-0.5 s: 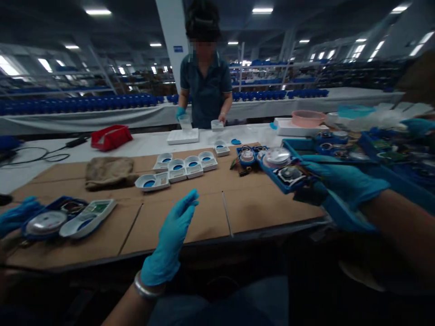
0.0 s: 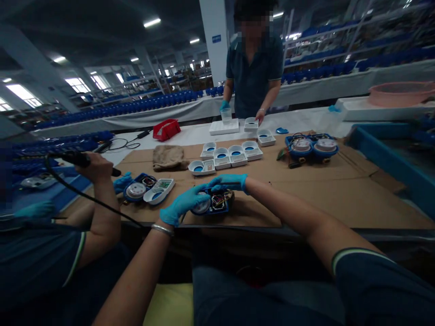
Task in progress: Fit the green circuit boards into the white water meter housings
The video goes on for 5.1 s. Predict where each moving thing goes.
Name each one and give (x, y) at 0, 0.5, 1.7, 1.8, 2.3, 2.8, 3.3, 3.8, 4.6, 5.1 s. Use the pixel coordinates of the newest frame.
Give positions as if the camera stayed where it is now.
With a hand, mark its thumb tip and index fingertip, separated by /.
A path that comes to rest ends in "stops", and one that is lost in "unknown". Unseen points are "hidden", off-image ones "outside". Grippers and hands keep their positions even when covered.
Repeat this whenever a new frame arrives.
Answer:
thin black stick tool: (230, 183) (241, 185) (250, 194) (251, 194) (252, 196) (252, 197) (252, 198) (252, 198) (253, 197) (249, 167)
blue water meter body: (209, 202) hidden (193, 194) stops
green circuit board: hidden (229, 198) (223, 187) (223, 187) (223, 187) (222, 189) (222, 190) (223, 192) (224, 193) (222, 188)
right hand: (213, 192)/(208, 191) (227, 190)/(222, 188) (228, 184)/(226, 181) (229, 184)/(225, 180) (229, 184)/(224, 180) (229, 186)/(224, 182) (229, 187)/(224, 183) (229, 187)/(224, 185) (230, 183)/(226, 184) (247, 163)/(242, 154)

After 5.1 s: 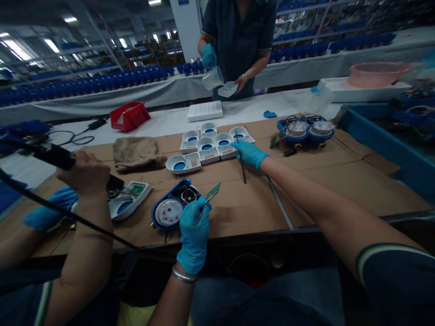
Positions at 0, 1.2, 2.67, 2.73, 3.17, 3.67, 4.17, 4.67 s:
thin black stick tool: (241, 159) (244, 178) (239, 198) (240, 199) (235, 205) (235, 203) (235, 201) (232, 161)
green circuit board: (213, 192) (207, 183) (219, 193) (219, 193) (213, 190) (212, 192) (218, 193) (219, 190)
white meter housing with blue lid: (226, 146) (231, 178) (221, 194) (222, 194) (219, 199) (220, 200) stops
left hand: (206, 205)/(205, 201) (202, 193)/(203, 196) (238, 216)/(237, 202) (240, 214)/(238, 204) (230, 215)/(230, 217) (219, 210)/(215, 197) (207, 200)/(209, 198) (206, 200)/(208, 199)
right hand: (239, 155)/(232, 144) (243, 169)/(240, 167) (224, 188)/(222, 187) (225, 189)/(222, 188) (221, 195)/(220, 192) unknown

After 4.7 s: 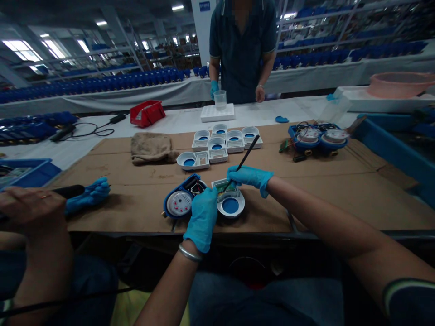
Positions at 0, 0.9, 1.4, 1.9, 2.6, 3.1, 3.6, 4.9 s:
thin black stick tool: (242, 161) (262, 177) (173, 180) (156, 180) (155, 183) (154, 185) (158, 184) (221, 172)
blue water meter body: (184, 198) (182, 194) (104, 196) (86, 189) (58, 192) stops
green circuit board: (226, 188) (216, 189) (140, 189) (126, 187) (123, 187) (121, 187) hidden (130, 186)
white meter housing with blue lid: (229, 199) (221, 200) (144, 200) (128, 197) (123, 199) (120, 200) (127, 197) (123, 194)
left hand: (214, 196)/(215, 196) (187, 198)/(183, 185) (120, 194)/(117, 189) (102, 194)/(97, 181) (161, 233)/(161, 219) (157, 235)/(159, 222) (159, 234)/(160, 221) (165, 218)/(166, 204)
right hand: (231, 179)/(231, 182) (231, 184)/(228, 187) (157, 184)/(156, 190) (143, 183)/(138, 188) unknown

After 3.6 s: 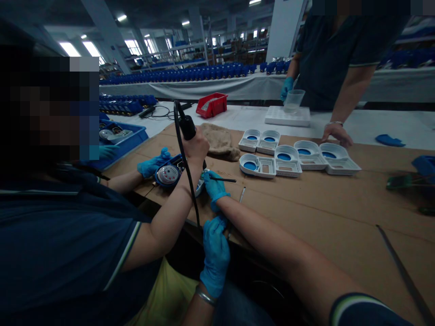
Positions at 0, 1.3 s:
thin black stick tool: (222, 179) (315, 195)
left hand: (222, 234)/(226, 221) (231, 220)/(234, 206)
right hand: (207, 174)/(202, 176) (284, 166)/(275, 165)

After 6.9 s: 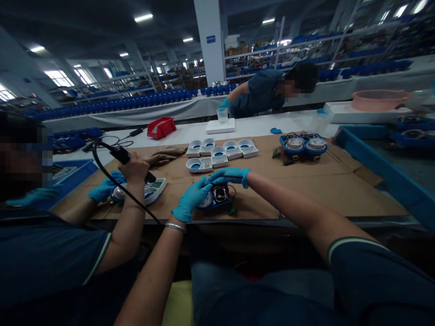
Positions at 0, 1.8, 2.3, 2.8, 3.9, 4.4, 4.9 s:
thin black stick tool: (228, 177) (247, 185) (241, 186) (244, 189) (246, 189) (246, 189) (232, 157)
blue water meter body: (215, 197) (198, 187) (192, 193) stops
green circuit board: (232, 208) (230, 189) (227, 186) stops
right hand: (215, 185)/(211, 182) (234, 182)/(231, 176) (230, 183)/(230, 180) (230, 184)/(230, 177) (229, 183)/(227, 179) (228, 184)/(226, 180) (228, 158)/(224, 152)

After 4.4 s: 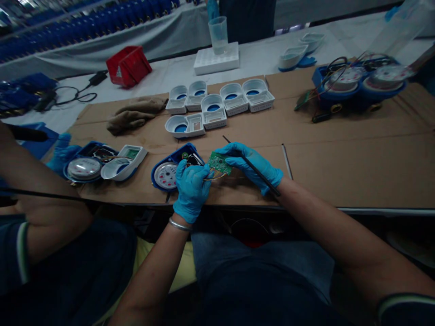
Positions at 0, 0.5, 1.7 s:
thin black stick tool: (253, 168) (230, 111) (248, 144)
green circuit board: (220, 163) (218, 161) (211, 157)
white meter housing with blue lid: (213, 111) (212, 108) (232, 142)
left hand: (209, 173)/(210, 171) (205, 173)/(207, 171) (200, 169)/(201, 169)
right hand: (223, 160)/(220, 153) (224, 113)/(216, 102) (246, 146)/(242, 136)

